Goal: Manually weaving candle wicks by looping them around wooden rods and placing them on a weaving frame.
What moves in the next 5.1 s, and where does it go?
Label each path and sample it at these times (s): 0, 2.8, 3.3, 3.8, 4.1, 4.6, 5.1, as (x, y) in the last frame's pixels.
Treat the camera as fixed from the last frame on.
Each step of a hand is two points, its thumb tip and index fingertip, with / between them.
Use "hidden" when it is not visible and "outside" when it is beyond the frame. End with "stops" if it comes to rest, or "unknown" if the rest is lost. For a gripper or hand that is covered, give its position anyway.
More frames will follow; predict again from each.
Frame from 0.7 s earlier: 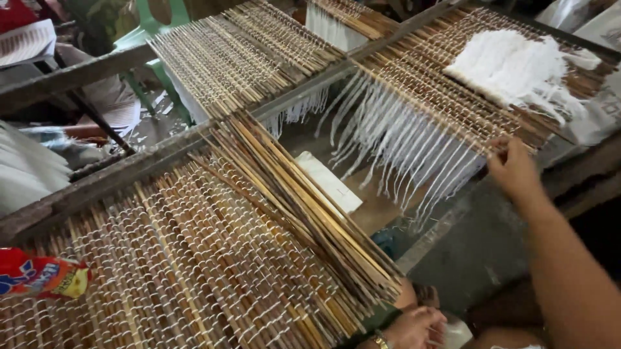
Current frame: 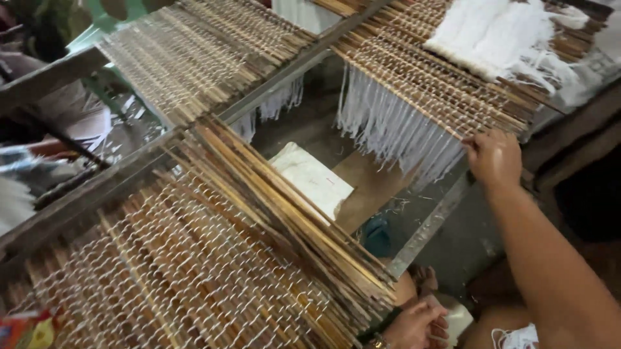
wooden rod strung with white wicks: (403, 97) (412, 117) stops
wooden rod: hidden hidden hidden outside (574, 307) outside outside
bundle of white wicks: (516, 338) (507, 291) (523, 295) (575, 343) outside outside outside
left hand: (438, 304)/(447, 312) (526, 315)/(534, 288) (535, 321)/(538, 292) outside (480, 265)/(493, 235) outside outside

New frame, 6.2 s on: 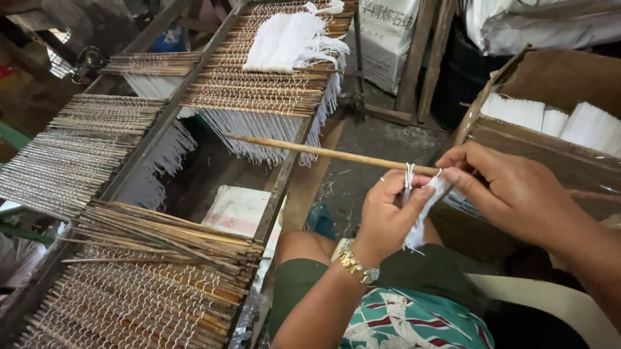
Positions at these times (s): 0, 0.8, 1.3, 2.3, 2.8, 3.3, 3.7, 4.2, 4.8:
wooden rod: (412, 168) (416, 165) (410, 160) hidden hidden (437, 133) (412, 156) (410, 155) (392, 159)
bundle of white wicks: (423, 206) (428, 208) (422, 204) (446, 202) (467, 196) (481, 192) (454, 209) (452, 203) (435, 207)
left hand: (429, 190)/(431, 183) (394, 181)/(398, 176) (382, 167)/(380, 167) (308, 153)/(315, 153) (321, 168)/(335, 186) (402, 204)/(409, 211) (396, 152)/(414, 150) (414, 166)/(424, 164) (438, 186)/(442, 178)
right hand: (452, 174)/(444, 169) (467, 175)/(448, 165) (454, 173)/(446, 165) unknown

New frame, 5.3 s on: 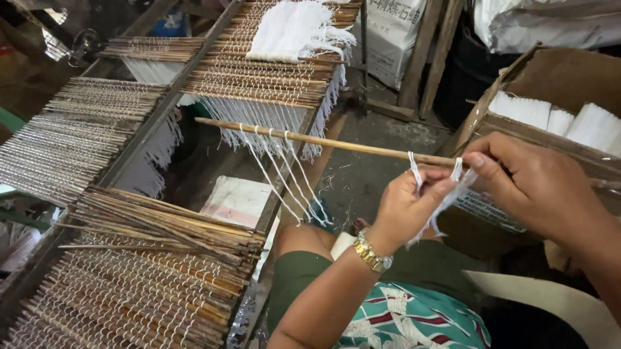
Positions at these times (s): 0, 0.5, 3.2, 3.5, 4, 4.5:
wooden rod: (393, 153) (388, 151) (425, 118) (393, 153) (360, 145) (350, 140)
bundle of white wicks: (445, 202) (445, 203) (489, 194) (466, 202) (446, 200) (445, 202)
left hand: (446, 182)/(450, 175) (438, 178)/(439, 165) (361, 213)/(364, 221) (443, 166)/(456, 163) (423, 168)/(436, 174) (443, 173)/(447, 172)
right hand: (473, 160)/(471, 165) (464, 171)/(467, 156) (507, 137)/(508, 135) (491, 176)/(479, 160) (482, 169)/(475, 159) (475, 165)/(469, 155)

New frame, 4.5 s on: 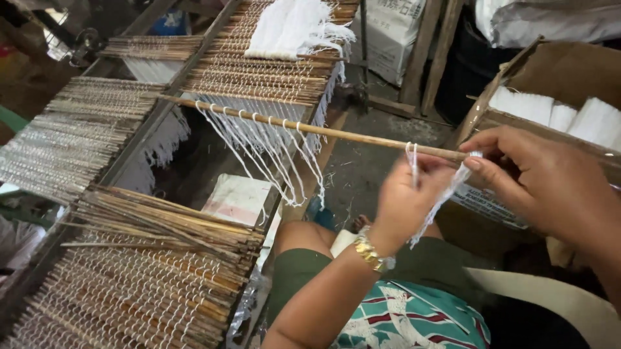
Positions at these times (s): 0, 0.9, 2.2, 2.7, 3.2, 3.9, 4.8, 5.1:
wooden rod: (349, 136) (336, 142) (331, 124) (382, 113) (366, 115) (321, 123) (320, 133) (322, 131)
bundle of white wicks: (443, 197) (445, 200) (440, 204) (463, 171) (461, 184) (459, 211) (455, 195) (458, 207)
left hand: (442, 168)/(445, 167) (422, 177)/(430, 172) (380, 142)/(383, 157) (332, 147)/(348, 167) (388, 203)/(396, 206) (471, 175)/(474, 173) (433, 166)/(431, 160) (452, 173)/(458, 173)
right hand: (473, 160)/(468, 150) (472, 163)/(480, 161) (470, 155)/(455, 143) (507, 132)/(498, 128) unknown

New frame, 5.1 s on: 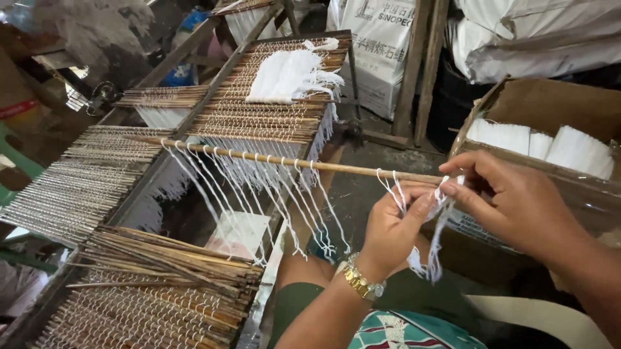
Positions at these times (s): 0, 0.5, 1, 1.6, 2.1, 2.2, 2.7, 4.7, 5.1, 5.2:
wooden rod: (310, 165) (310, 168) (315, 167) (315, 159) (314, 159) (308, 155) (322, 146) hidden (356, 129) (341, 134)
bundle of white wicks: (436, 228) (450, 216) (431, 223) (428, 213) (424, 216) (421, 213) (418, 202) hidden (481, 190) (467, 188)
left hand: (426, 197)/(432, 196) (427, 199)/(431, 192) (408, 188)/(412, 188) (354, 181)/(357, 176) (373, 187)/(369, 187) (364, 175)/(377, 183) (335, 161)/(341, 170) unknown
right hand: (450, 189)/(447, 172) (438, 191)/(459, 187) (457, 185)/(437, 174) (465, 176)/(450, 170) (459, 173)/(450, 167) (451, 176)/(445, 168) (453, 168)/(448, 162) unknown

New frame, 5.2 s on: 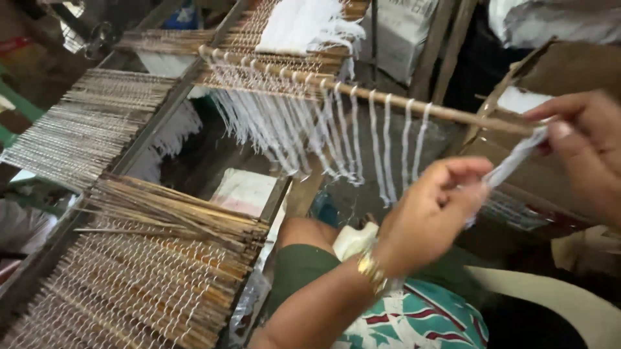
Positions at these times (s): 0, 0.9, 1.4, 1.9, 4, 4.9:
wooden rod: (369, 95) (315, 125) (297, 124) (288, 114) (138, 135) (165, 110)
bundle of white wicks: (509, 165) (446, 193) (439, 196) (435, 194) (287, 202) (317, 185)
left hand: (486, 193)/(491, 175) (440, 164)/(447, 159) (423, 167)/(422, 164) (412, 153)/(428, 154) (244, 134)/(265, 129) (330, 124)/(340, 115)
right hand: (556, 124)/(532, 115) (479, 160)/(472, 146) (482, 155)/(474, 143) (472, 162)/(471, 150) unknown

